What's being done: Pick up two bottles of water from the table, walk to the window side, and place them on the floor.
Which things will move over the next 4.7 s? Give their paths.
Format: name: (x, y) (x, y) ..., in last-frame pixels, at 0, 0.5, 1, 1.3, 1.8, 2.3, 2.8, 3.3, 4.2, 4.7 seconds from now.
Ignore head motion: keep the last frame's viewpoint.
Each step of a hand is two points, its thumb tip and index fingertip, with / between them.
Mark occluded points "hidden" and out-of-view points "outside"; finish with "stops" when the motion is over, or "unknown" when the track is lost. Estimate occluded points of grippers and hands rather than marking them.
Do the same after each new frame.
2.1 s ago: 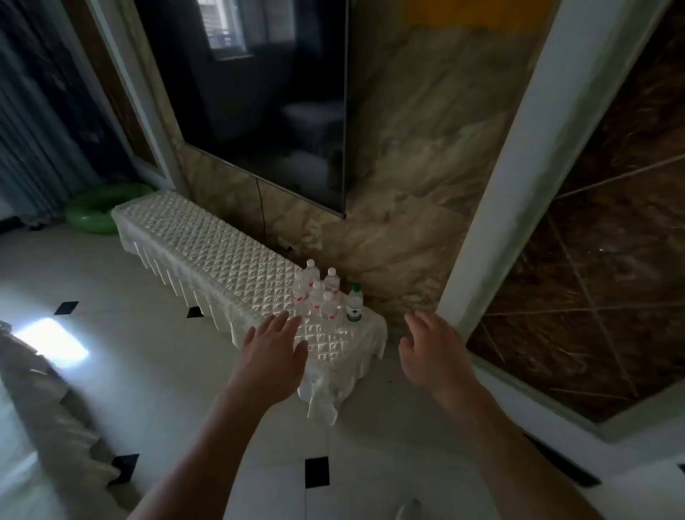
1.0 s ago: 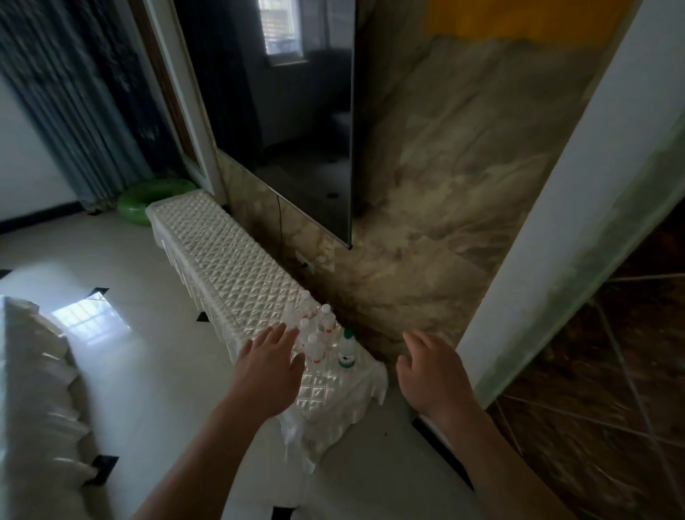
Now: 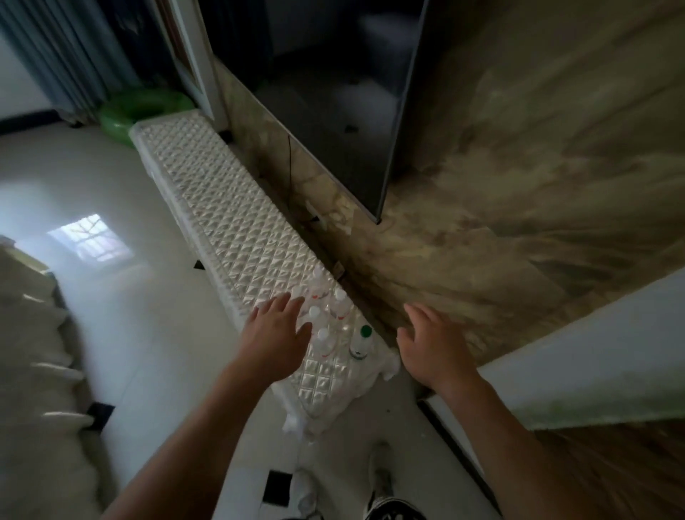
green-capped water bottle: (361, 342) (361, 342) (361, 342) (361, 342) (362, 342) (360, 334) (358, 295) (350, 246) (84, 297) outside
white-capped water bottle with red label: (323, 343) (323, 343) (323, 343) (323, 343) (322, 344) (316, 344) (293, 307) (262, 261) outside outside
left hand: (311, 319)/(302, 290) (323, 333)/(307, 305) (327, 351)/(307, 328) (332, 353)/(313, 333) (332, 353)/(314, 335) (326, 352)/(306, 335) (310, 314)/(279, 293) (287, 273)/(241, 240) outside outside
right hand: (401, 322)/(406, 298) (366, 318)/(379, 292) (359, 342)/(374, 318) (354, 351)/(370, 330) (353, 349)/(364, 330) (352, 342)/(359, 322) (352, 308)/(358, 283) (345, 267)/(352, 222) (37, 330)/(51, 267) outside

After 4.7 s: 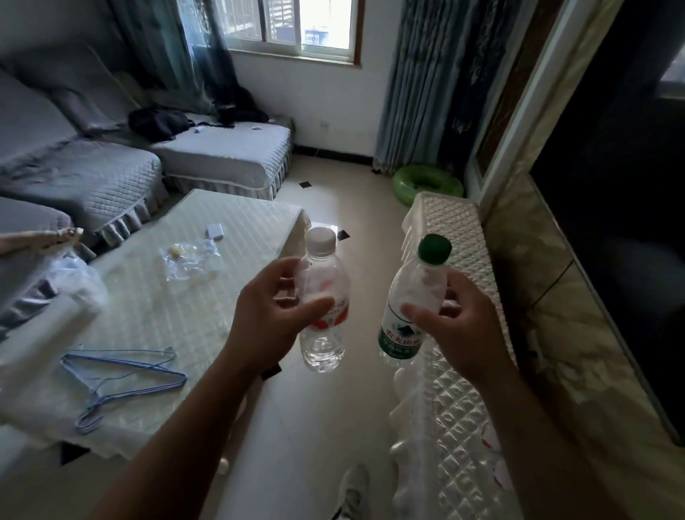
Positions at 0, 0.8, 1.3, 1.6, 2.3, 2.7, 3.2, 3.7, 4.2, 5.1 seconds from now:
green-capped water bottle: (413, 302) (393, 162) (371, 126) (371, 110) (394, 82) (389, 75) (387, 63) (394, 57) (391, 52) (377, 53)
white-capped water bottle with red label: (322, 300) (342, 155) (332, 117) (338, 101) (369, 78) (367, 71) (369, 57) (378, 51) (376, 47) (366, 49)
left hand: (332, 300)/(314, 266) (346, 157)/(334, 147) (336, 120)/(330, 112) (341, 103)/(336, 99) (370, 81)/(365, 78) (368, 73)/(364, 69) (370, 60)/(366, 55) (380, 53)/(376, 51) (377, 49)/(374, 46) (367, 51)/(365, 50)
right hand: (405, 307)/(418, 274) (389, 167)/(396, 155) (369, 131)/(377, 123) (368, 115)/(377, 109) (391, 85)/(396, 82) (387, 77)/(391, 74) (385, 65)/(389, 63) (392, 59)/(395, 57) (389, 53)/(392, 52) (375, 55)/(378, 54)

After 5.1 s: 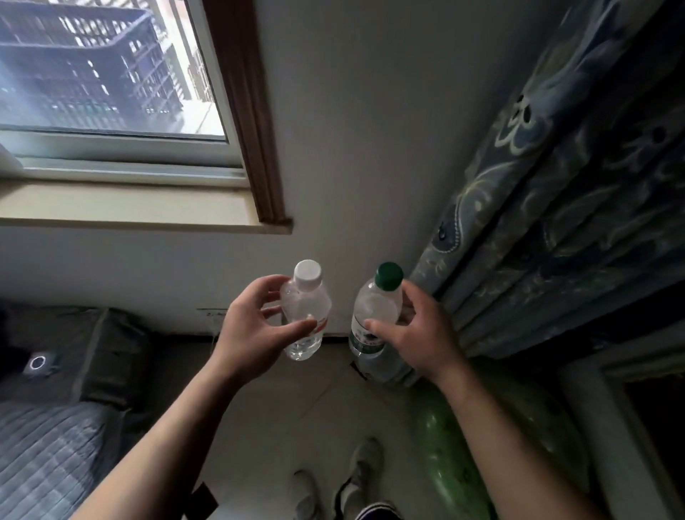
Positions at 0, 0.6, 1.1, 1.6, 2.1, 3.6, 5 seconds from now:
green-capped water bottle: (376, 312) (365, 291) (345, 321) (341, 343) (338, 352) (340, 359) (340, 359)
white-capped water bottle with red label: (305, 311) (319, 286) (313, 318) (318, 339) (317, 351) stops
left hand: (317, 327)/(298, 281) (327, 296)/(312, 268) (317, 327)/(311, 307) (321, 347)/(316, 331) (318, 360)/(315, 343) (313, 344)/(305, 328) (313, 264)/(302, 250)
right hand: (364, 322)/(376, 292) (355, 295)/(364, 273) (337, 325)/(344, 310) (334, 348)/(340, 335) (331, 357)/(336, 348) (330, 351)/(341, 333) (359, 270)/(363, 256)

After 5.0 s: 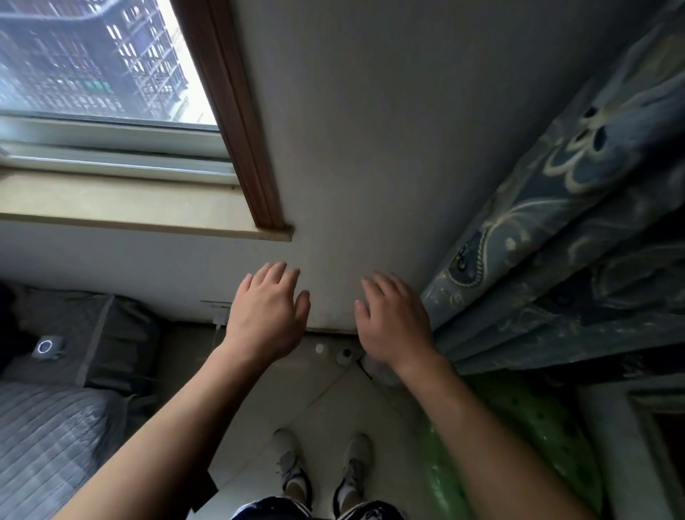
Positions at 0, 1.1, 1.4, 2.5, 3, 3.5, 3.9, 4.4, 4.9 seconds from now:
left hand: (305, 289)/(296, 269) (255, 358)/(263, 317) (283, 432)/(295, 377) unknown
right hand: (359, 298)/(366, 278) (388, 388)/(411, 348) outside/(478, 468) unknown

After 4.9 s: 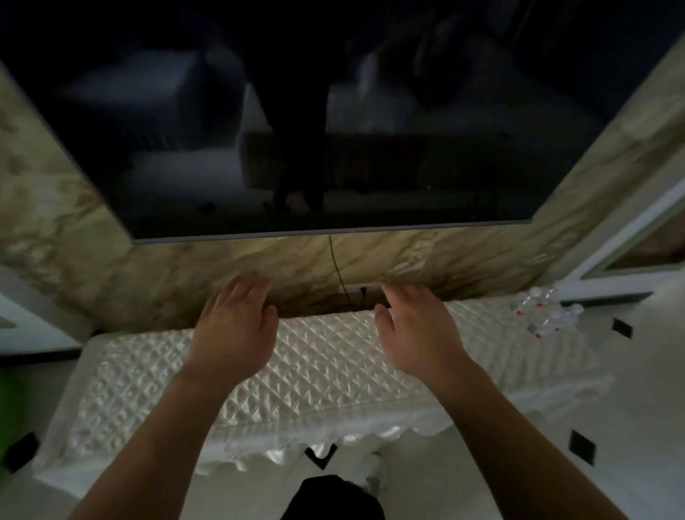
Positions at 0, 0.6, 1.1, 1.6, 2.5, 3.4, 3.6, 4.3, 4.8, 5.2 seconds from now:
white-capped clear water bottle: (544, 326) (544, 326) (544, 326) (544, 326) (544, 326) (544, 326) (544, 326) (538, 323) (551, 314) (588, 292)
white-capped clear water bottle: (564, 319) (564, 319) (564, 319) (564, 319) (564, 319) (564, 319) (564, 319) (562, 317) (578, 307) (615, 289)
left hand: (272, 307)/(268, 283) (446, 245)/(429, 229) (600, 279)/(573, 262) (674, 273)/(647, 254) (667, 254)/(634, 244) (577, 314)/(548, 307) (566, 323)/(537, 314) (549, 323)/(527, 320) (562, 314)/(542, 309) (599, 293)/(579, 287)
right hand: (380, 304)/(383, 284) (522, 254)/(515, 238) (679, 282)/(659, 266) outside outside/(682, 239) (588, 308)/(585, 293) (571, 319)/(571, 304) (557, 320)/(562, 313) (575, 311)/(575, 304) (614, 297)/(611, 284)

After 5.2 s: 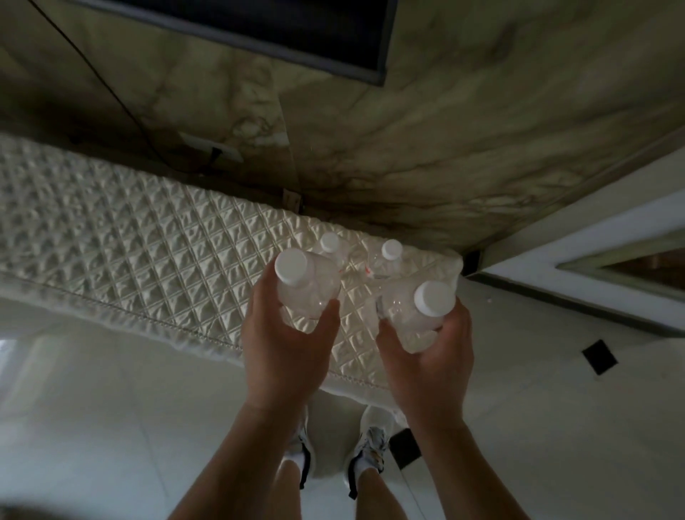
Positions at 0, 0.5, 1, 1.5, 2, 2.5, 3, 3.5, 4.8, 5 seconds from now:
white-capped clear water bottle: (307, 282) (223, 256) hidden hidden hidden hidden hidden hidden hidden hidden
white-capped clear water bottle: (413, 306) (535, 291) hidden hidden hidden hidden hidden hidden hidden hidden
left hand: (337, 297)/(294, 261) (323, 304)/(180, 164) unknown
right hand: (381, 319)/(427, 291) (468, 351)/(559, 252) unknown

